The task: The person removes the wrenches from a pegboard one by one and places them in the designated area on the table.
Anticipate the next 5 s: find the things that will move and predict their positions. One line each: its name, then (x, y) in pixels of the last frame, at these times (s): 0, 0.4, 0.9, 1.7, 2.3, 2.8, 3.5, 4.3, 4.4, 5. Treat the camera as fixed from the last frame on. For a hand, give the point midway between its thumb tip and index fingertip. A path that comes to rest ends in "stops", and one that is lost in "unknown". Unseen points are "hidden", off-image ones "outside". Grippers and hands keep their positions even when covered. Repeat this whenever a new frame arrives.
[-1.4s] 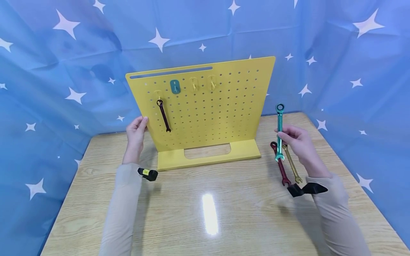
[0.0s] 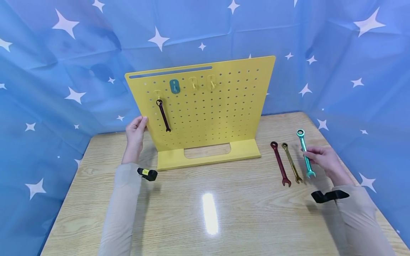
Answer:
teal wrench: (305, 154) (305, 159) (303, 161) stops
right hand: (307, 152) (308, 157) (308, 159) (306, 158) (292, 144) (280, 139) (256, 132) (230, 128) (226, 128) (206, 127)

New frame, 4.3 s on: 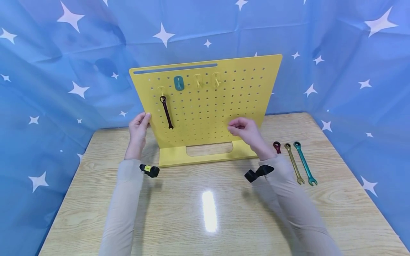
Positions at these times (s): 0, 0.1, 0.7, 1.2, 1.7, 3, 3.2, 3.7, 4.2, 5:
purple wrench: (167, 112) (167, 112) (167, 112) (167, 112) (167, 112) (167, 119) (165, 121) (166, 121) (164, 122) (168, 120)
right hand: (234, 127) (230, 127) (209, 125) (193, 121) (180, 117) (169, 118) (167, 119) (167, 119) (167, 118) (170, 117)

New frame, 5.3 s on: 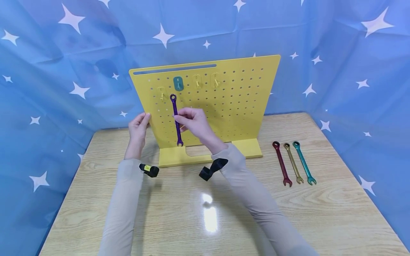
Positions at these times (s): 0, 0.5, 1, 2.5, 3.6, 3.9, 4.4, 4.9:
purple wrench: (177, 120) (191, 119) (206, 122) (253, 131) (300, 142) (311, 147) (317, 155) (316, 160)
right hand: (179, 117) (193, 117) (208, 119) (256, 128) (304, 138) (314, 144) (320, 150) (319, 157)

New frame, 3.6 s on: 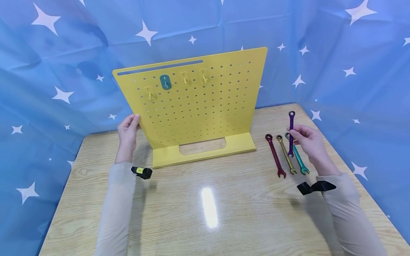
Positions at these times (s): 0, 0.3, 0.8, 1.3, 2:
purple wrench: (291, 134) (302, 139) (308, 146) (308, 151) (306, 153)
right hand: (295, 131) (305, 135) (311, 141) (311, 148) (310, 150)

